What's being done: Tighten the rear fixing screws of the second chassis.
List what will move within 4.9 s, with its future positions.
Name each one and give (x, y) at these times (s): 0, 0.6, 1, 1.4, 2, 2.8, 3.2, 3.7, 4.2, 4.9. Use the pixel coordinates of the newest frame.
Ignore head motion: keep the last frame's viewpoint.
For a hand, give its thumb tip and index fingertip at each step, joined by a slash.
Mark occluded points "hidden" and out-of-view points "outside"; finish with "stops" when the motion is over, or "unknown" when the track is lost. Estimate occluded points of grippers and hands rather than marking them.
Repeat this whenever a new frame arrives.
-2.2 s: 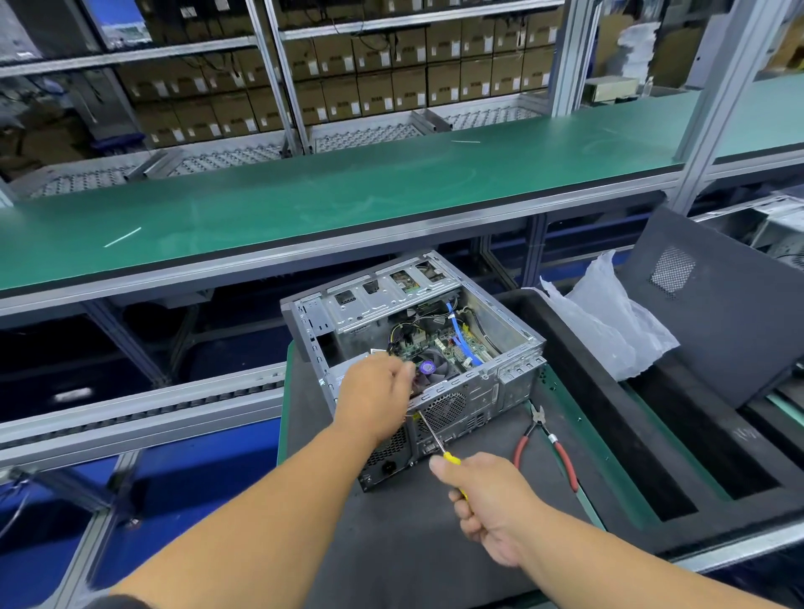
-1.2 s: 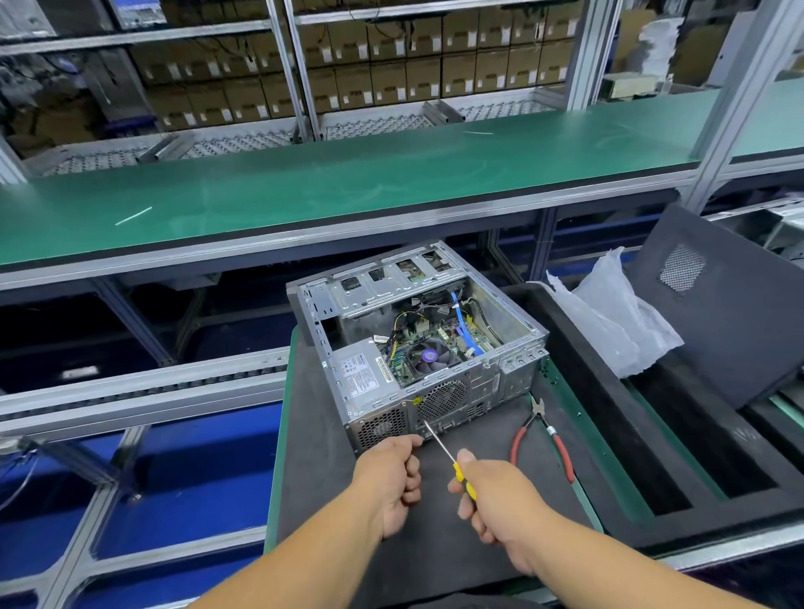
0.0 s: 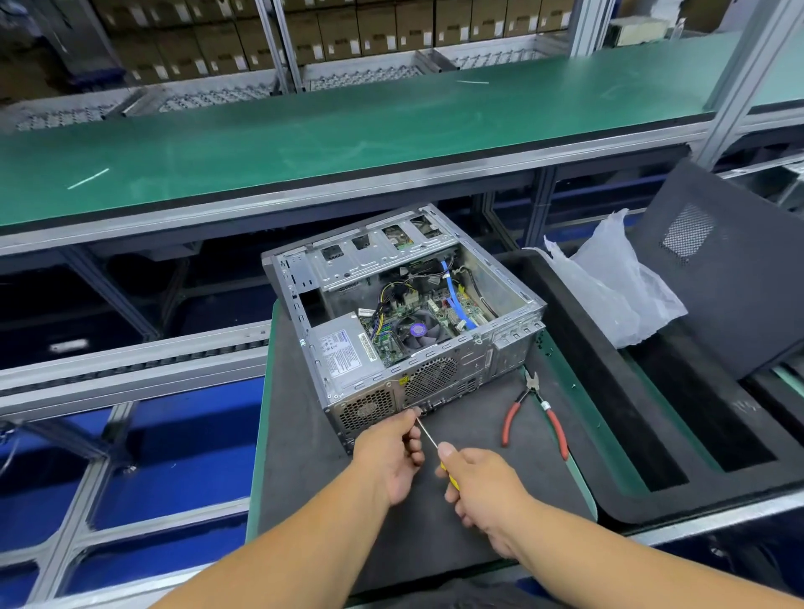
yellow-handled screwdriver: (446, 467) (439, 461) (437, 460) (436, 456) (437, 455) (437, 457) (440, 454) (437, 449) (438, 454) (437, 442)
left hand: (414, 417)/(423, 415) (416, 415)/(421, 415) (412, 414)/(418, 415) (416, 419)/(424, 420) (421, 417)/(417, 424) (414, 433)/(432, 433) (418, 429)/(431, 444) (437, 384)/(375, 371) (432, 373)/(386, 369) (432, 374)/(382, 370)
right hand: (444, 443)/(440, 475) (445, 442)/(431, 476) (446, 439)/(425, 474) (424, 456)/(430, 474) (434, 450)/(435, 476) (448, 448)/(431, 484) (435, 458)/(446, 476) (444, 452)/(442, 482) (444, 443)/(444, 471) (447, 438)/(434, 456)

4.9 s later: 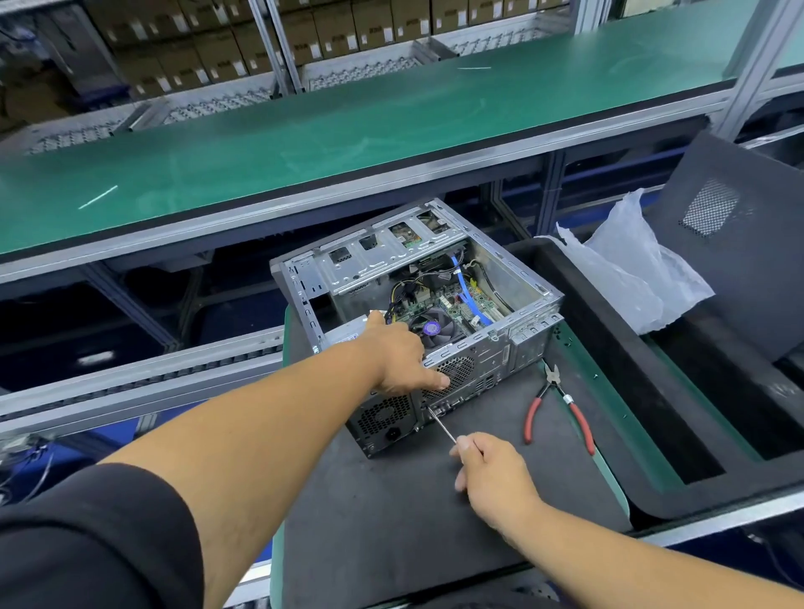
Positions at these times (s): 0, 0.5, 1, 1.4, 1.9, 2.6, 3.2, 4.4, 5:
right hand: (467, 439)/(455, 458) (451, 446)/(436, 457) (450, 450)/(453, 441) (460, 445)/(447, 448) (455, 440)/(456, 457) (448, 450)/(463, 455) (455, 441)/(442, 459) (446, 438)/(440, 452) (439, 452)/(459, 460)

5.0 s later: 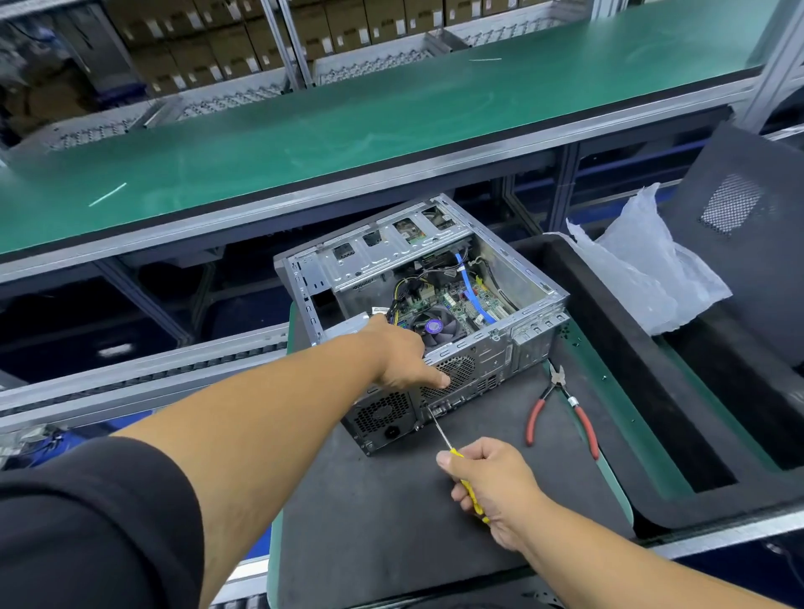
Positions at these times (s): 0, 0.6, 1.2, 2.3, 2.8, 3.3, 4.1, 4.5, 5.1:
yellow-handled screwdriver: (456, 455) (455, 453) (455, 450) (530, 463) (531, 458) (525, 454) (512, 433) stops
left hand: (449, 375)/(395, 371) (450, 375)/(395, 370) (400, 382)/(425, 356) (485, 395)/(487, 405) (491, 397)/(487, 408) (485, 390)/(484, 405) (482, 392)/(490, 386) (483, 389)/(490, 386) (485, 397)/(497, 396)
right hand: (438, 455)/(458, 463) (439, 453)/(457, 469) (445, 451)/(461, 468) (534, 472)/(516, 472) (533, 468)/(516, 461) (524, 462)/(513, 447) (507, 442)/(506, 434) (510, 437)/(504, 427) (499, 447)/(509, 447)

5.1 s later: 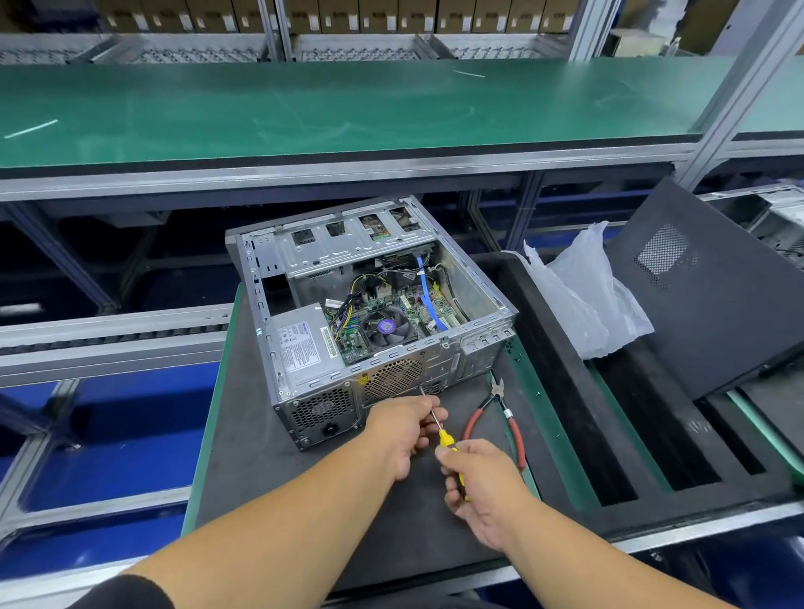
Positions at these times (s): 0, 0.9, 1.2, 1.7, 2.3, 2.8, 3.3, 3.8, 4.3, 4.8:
left hand: (428, 403)/(440, 402) (446, 361)/(419, 349) (420, 370)/(410, 371) (419, 369)/(411, 369) (414, 372)/(413, 365) (414, 371)/(418, 363) stops
right hand: (435, 453)/(445, 453) (443, 449)/(448, 453) (449, 444)/(442, 463) (445, 440)/(445, 452) (447, 432)/(455, 426) (448, 431)/(441, 427) (454, 442)/(447, 418) (444, 445)/(446, 429) (460, 420)/(448, 429) (462, 433)/(460, 427)

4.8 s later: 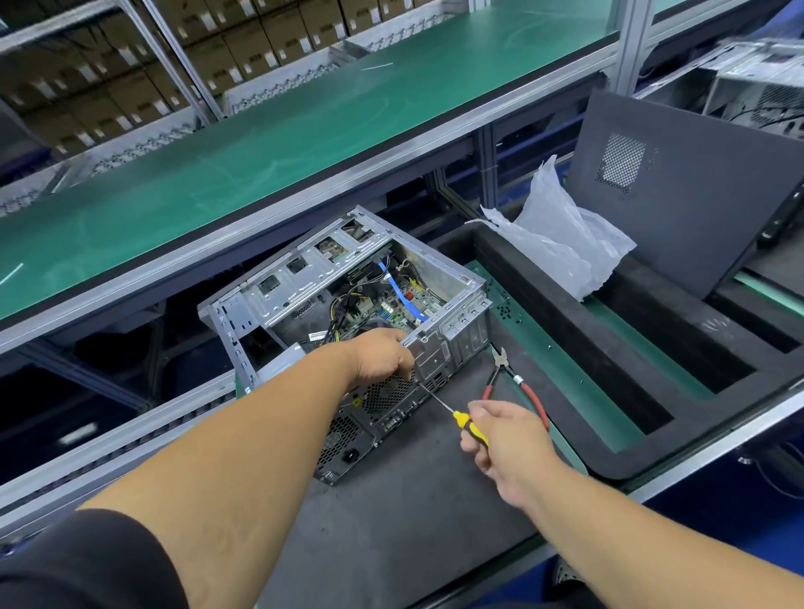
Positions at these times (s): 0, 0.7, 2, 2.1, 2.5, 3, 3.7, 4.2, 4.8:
yellow-handled screwdriver: (461, 419) (460, 419) (428, 230) (415, 239) (406, 236) (415, 228) stops
left hand: (404, 372)/(407, 364) (407, 374)/(408, 361) (388, 357)/(389, 349) (393, 350)/(390, 339) (406, 351)/(416, 326) (427, 341)/(418, 346) (427, 334)/(428, 344) (424, 338)/(433, 332) (421, 335)/(411, 338)
right hand: (473, 416)/(469, 411) (461, 427)/(476, 418) (448, 235)/(436, 224) (433, 238)/(410, 227) (433, 266)/(402, 269) (442, 265)/(406, 261) stops

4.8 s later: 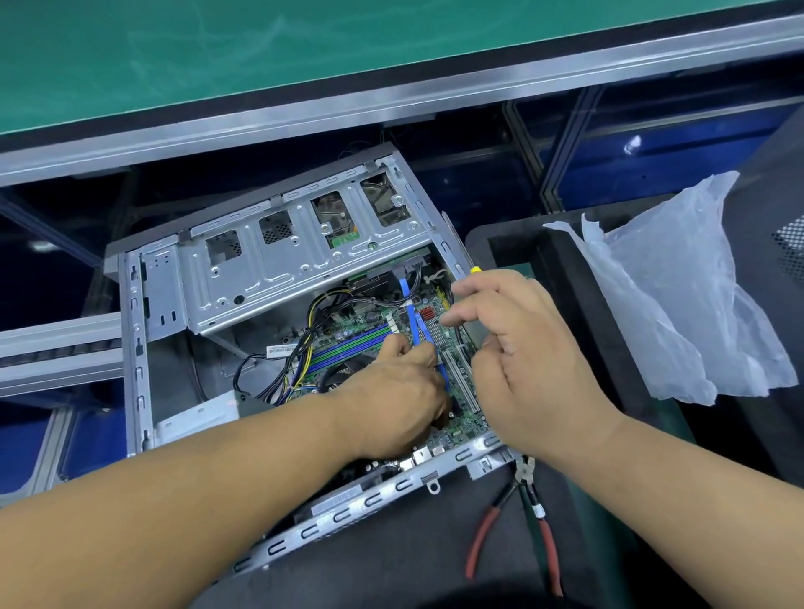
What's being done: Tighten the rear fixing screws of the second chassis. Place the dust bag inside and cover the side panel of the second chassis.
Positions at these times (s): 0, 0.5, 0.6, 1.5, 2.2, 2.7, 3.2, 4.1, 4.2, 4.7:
yellow-handled screwdriver: (476, 271) (472, 272) (472, 272) (471, 294) (579, 534) outside outside (632, 512) (643, 519) outside
white plastic dust bag: (685, 291) (685, 291) (685, 291) (685, 291) (685, 291) (685, 291) (685, 291) (685, 291) (672, 299) outside
open computer chassis: (301, 360) (301, 360) (301, 360) (301, 360) (300, 386) (311, 403) (288, 377) stops
left hand: (428, 407)/(413, 414) (434, 413)/(421, 414) (432, 416)/(420, 415) (422, 409)/(430, 412) (417, 520)/(420, 502) (395, 606)/(414, 581) (621, 552)/(635, 534) (767, 328)/(671, 346) (732, 331)/(678, 349) outside/(742, 379)
right hand: (499, 351)/(447, 321) (497, 350)/(445, 322) (497, 350)/(445, 322) (490, 355)/(444, 334) (494, 416)/(436, 399) outside/(576, 596) outside/(572, 576) (617, 559)/(580, 528) (633, 562)/(597, 544) outside/(797, 318)

